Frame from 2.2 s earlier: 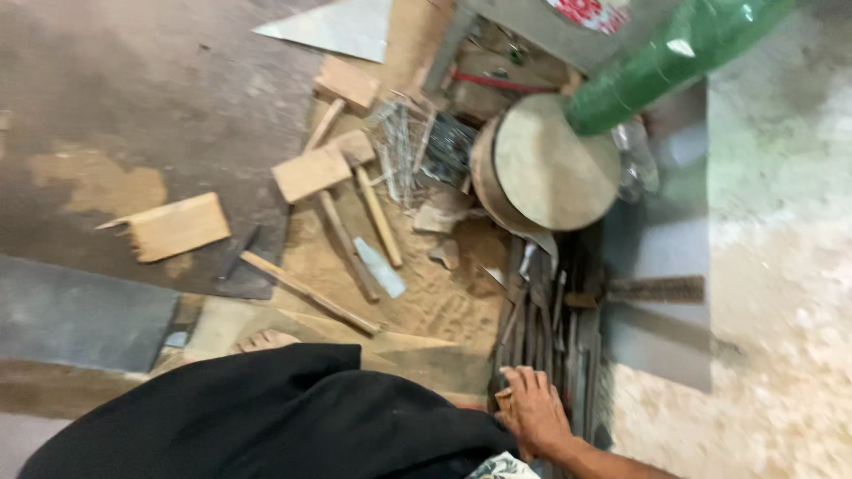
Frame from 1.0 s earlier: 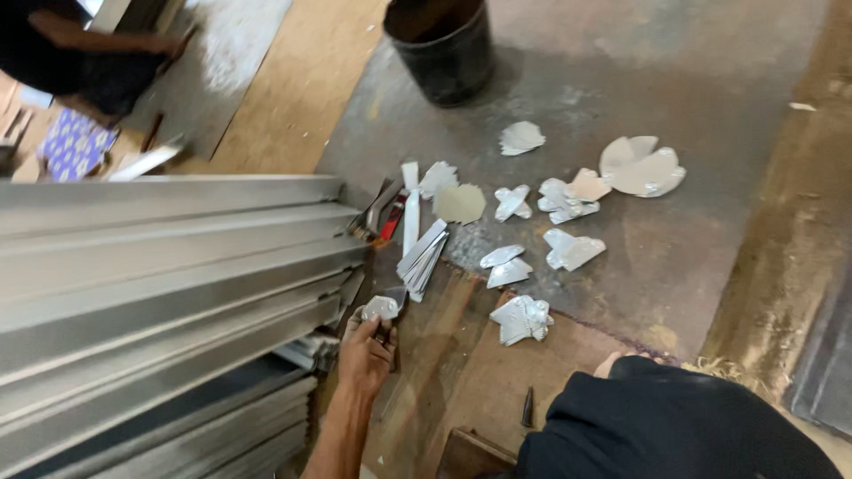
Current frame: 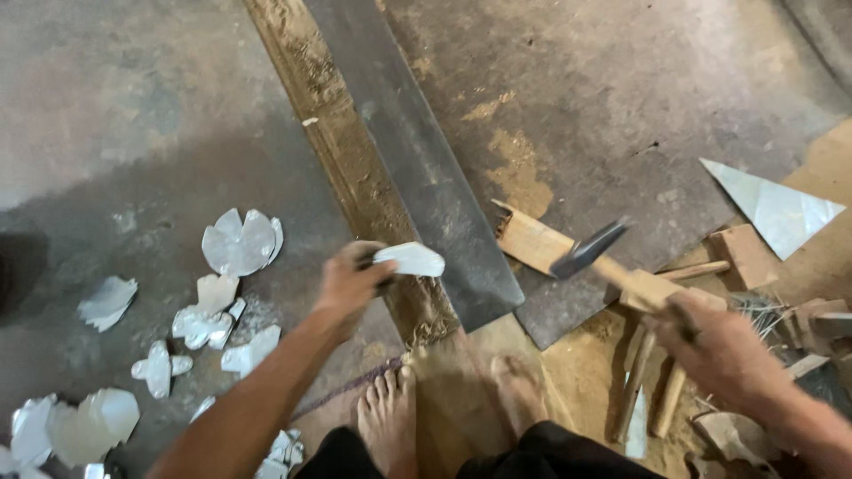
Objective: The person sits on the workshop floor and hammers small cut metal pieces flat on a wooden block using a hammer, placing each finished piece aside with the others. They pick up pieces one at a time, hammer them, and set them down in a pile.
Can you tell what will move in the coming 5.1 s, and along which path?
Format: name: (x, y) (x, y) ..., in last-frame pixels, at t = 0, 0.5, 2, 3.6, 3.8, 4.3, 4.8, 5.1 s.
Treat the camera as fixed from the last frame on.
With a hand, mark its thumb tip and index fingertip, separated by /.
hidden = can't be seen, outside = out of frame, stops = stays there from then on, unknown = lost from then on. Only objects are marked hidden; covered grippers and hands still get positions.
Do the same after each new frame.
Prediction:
hammer with dark pointed head: (619, 277) (545, 306) (506, 307) hidden hidden (519, 379) stops
hammer with rusty square head: hidden hidden hidden outside outside (604, 297) (517, 334) (523, 342)
small riveted metal plate: (410, 259) (458, 277) (463, 281) (347, 361) stops
left hand: (388, 264)/(386, 253) (443, 282)/(433, 279) (443, 280)/(436, 284) outside outside (296, 340)/(271, 319) (277, 359)/(250, 358) (286, 358)/(271, 362)
right hand: (647, 331)/(659, 330) (563, 340)/(568, 322) (523, 342)/(528, 324) (351, 395)/(358, 392) (372, 349)/(383, 322) (530, 308)/(531, 306) (524, 369)/(541, 358) (532, 381)/(542, 377)

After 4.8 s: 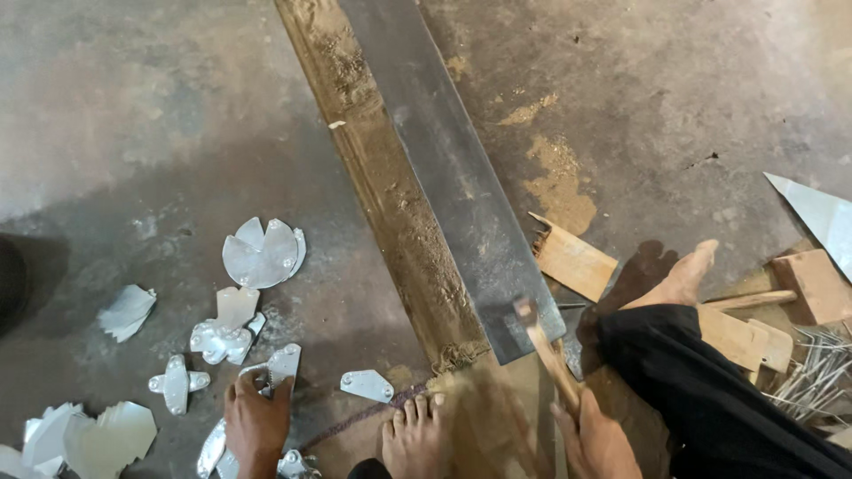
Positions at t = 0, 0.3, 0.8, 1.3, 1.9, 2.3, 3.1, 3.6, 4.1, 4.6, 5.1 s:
hammer with rusty square head: (552, 362) (561, 373) (583, 358) (552, 348) (559, 352) (567, 357) (562, 357) (556, 354) (568, 349) (564, 345) (589, 354)
small riveted metal plate: (273, 366) (257, 373) (491, 314) (492, 310) (491, 311) (355, 385) (366, 392) stops
small riveted metal plate: hidden hidden (251, 374) (251, 374) (251, 374) (251, 374) (251, 371) (279, 369) (504, 310) (502, 309) (404, 318)
left hand: (290, 378)/(261, 375) (299, 378)/(283, 380) (471, 316)/(461, 301) (474, 314)/(465, 312) (470, 317)/(465, 319) (342, 405)/(353, 418) (259, 383)/(218, 364) (264, 380)/(261, 369) (479, 315)/(465, 303) (478, 312)/(462, 308) (387, 342)/(384, 328)
right hand: (560, 404)/(580, 391) (572, 421)/(582, 414) (596, 408)/(605, 377) (577, 400)/(579, 371) (585, 407)/(589, 375) (574, 383)/(580, 359) (563, 373)/(569, 351) (578, 394)/(582, 369) (600, 396)/(608, 364) (581, 388)/(585, 355) (597, 406)/(601, 378)

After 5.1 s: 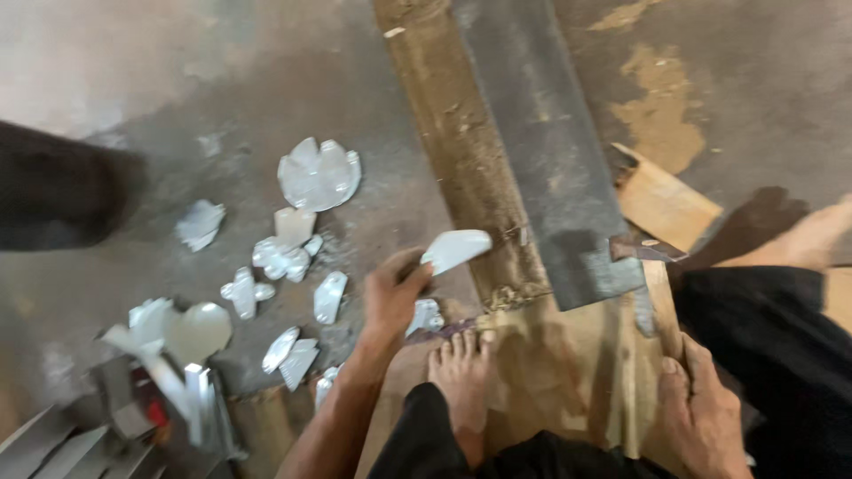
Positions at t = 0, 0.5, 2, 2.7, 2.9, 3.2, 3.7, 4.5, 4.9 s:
hammer with rusty square head: (662, 306) (642, 308) (687, 285) (643, 285) (621, 271) (635, 286) (630, 314) (626, 303) (624, 298)
small riveted metal plate: (457, 249) (402, 328) (406, 318) (406, 318) (406, 318) (406, 318) (406, 318) hidden hidden
small riveted metal plate: (329, 297) (329, 297) (564, 251) (568, 249) (567, 248) (568, 248) (398, 267) (398, 328) (398, 328)
left hand: (438, 272)/(436, 258) (380, 317)/(383, 302) (541, 257)/(525, 240) (539, 249)/(532, 261) (540, 247)/(532, 254) (541, 247)/(531, 254) (376, 281)/(374, 300) (268, 297)/(260, 293) (252, 295)/(225, 288)
right hand: (662, 360)/(672, 332) (650, 358)/(659, 328) (669, 341)/(678, 313) (643, 331)/(657, 302) (634, 325)/(646, 299) (650, 344)/(661, 317) (641, 364)/(655, 341) (441, 340)/(447, 339) (440, 336)/(448, 339)

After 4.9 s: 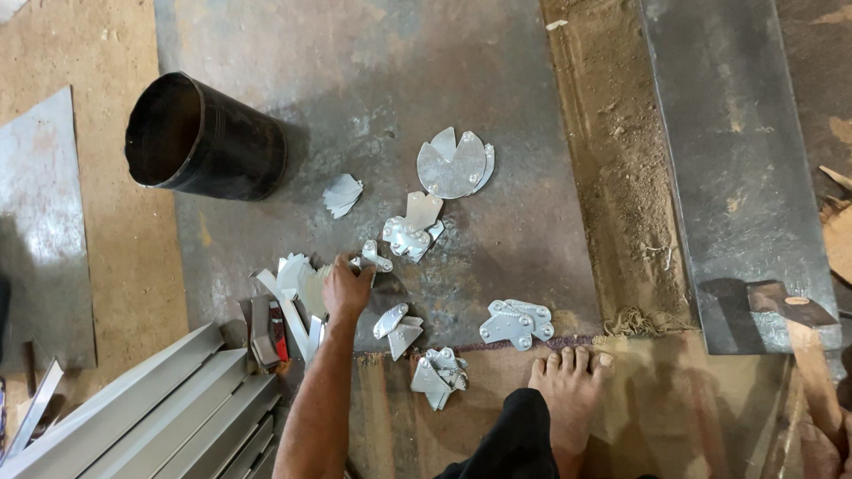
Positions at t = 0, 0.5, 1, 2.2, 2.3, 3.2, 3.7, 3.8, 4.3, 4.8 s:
hammer with rusty square head: (812, 366) (811, 365) (804, 369) outside (811, 388) (784, 359) (823, 389) (820, 390) (819, 383) (813, 386)
small riveted metal plate: (425, 210) (425, 210) (430, 228) (704, 279) (702, 281) (708, 279) (502, 333) (498, 327) stops
small riveted metal plate: hidden hidden (423, 213) (423, 213) (423, 213) (423, 213) (423, 213) (423, 213) (420, 210) (450, 223)
left hand: (375, 268)/(353, 258) (419, 225)/(406, 204) (429, 229)/(422, 224) (701, 289)/(687, 295) (700, 290)/(687, 295) (689, 259)/(673, 271) (496, 322)/(481, 319) (492, 319)/(475, 314) (414, 211)/(399, 201) (451, 213)/(446, 216)
right hand: (551, 351)/(559, 356) (770, 405)/(780, 404) (805, 430)/(829, 412) (845, 430)/outside (847, 452)/outside (812, 443)/(841, 428) (828, 468)/outside (824, 464)/outside (813, 442)/(836, 443) (813, 453)/(838, 435)

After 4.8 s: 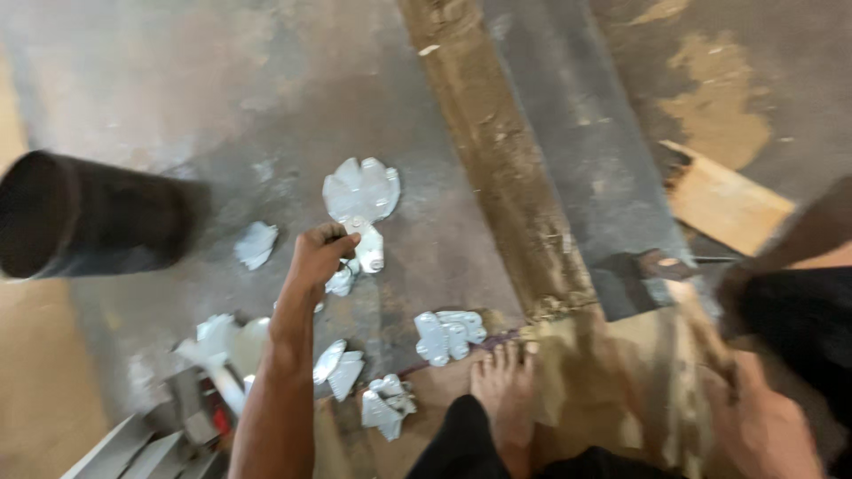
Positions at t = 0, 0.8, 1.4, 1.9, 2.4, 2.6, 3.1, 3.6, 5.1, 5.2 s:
hammer with rusty square head: (699, 323) (722, 271) (673, 302) (696, 298) (695, 320) (697, 319) (701, 311) (699, 317) outside outside
small riveted metal plate: (366, 246) (596, 245) (597, 248) (600, 248) (429, 339) (434, 342) stops
small riveted metal plate: hidden (328, 272) (328, 272) (328, 272) (328, 272) (328, 272) (328, 272) (330, 270) (601, 257) (601, 257)
left hand: (365, 237)/(361, 241) (587, 242)/(571, 251) (578, 233)/(565, 234) (579, 231)/(567, 237) (410, 320)/(408, 326) (412, 334)/(412, 343) (317, 290)/(306, 287) (319, 272)/(303, 266) (514, 316)/(512, 291) (537, 367)/(539, 342)
right hand: (710, 381)/(725, 360) (719, 328)/(730, 313) (697, 357)/(716, 343) (706, 348)/(721, 328) (709, 379)/(724, 364) (711, 378)/(728, 362) (692, 360)/(705, 356) (697, 364)/(711, 355) (841, 356)/(845, 357) outside

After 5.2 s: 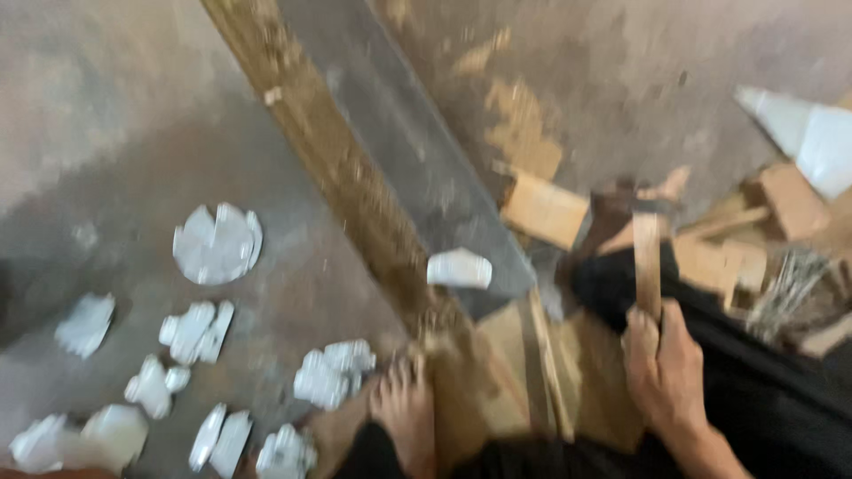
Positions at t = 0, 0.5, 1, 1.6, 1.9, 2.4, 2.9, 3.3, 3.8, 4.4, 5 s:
hammer with rusty square head: (647, 266) (561, 313) (499, 314) (501, 310) (508, 305) (505, 277) (539, 286) (553, 319) (557, 318) (554, 318) (550, 316)
small riveted metal plate: (459, 269) (459, 269) (459, 269) (459, 269) (461, 273) (466, 271) (464, 271) (301, 271) (231, 413) (296, 397) (296, 397)
left hand: (420, 386)/(418, 361) (273, 319)/(287, 295) (302, 271)/(303, 254) (386, 273)/(411, 271) (437, 290)/(438, 299) (440, 279)/(439, 298) (438, 277)/(434, 282) (275, 282)/(283, 276) (239, 418)/(236, 397) (231, 375)/(238, 386) (278, 391)/(266, 398)
right hand: (632, 320)/(630, 327) (585, 357)/(593, 344) (525, 359)/(539, 328) (529, 357)/(543, 332) (528, 348)/(546, 331) (530, 326)/(549, 316) (566, 336)/(575, 326) (558, 333)/(565, 337) (556, 347)/(566, 354) (550, 345)/(563, 352) (547, 340)/(557, 340)

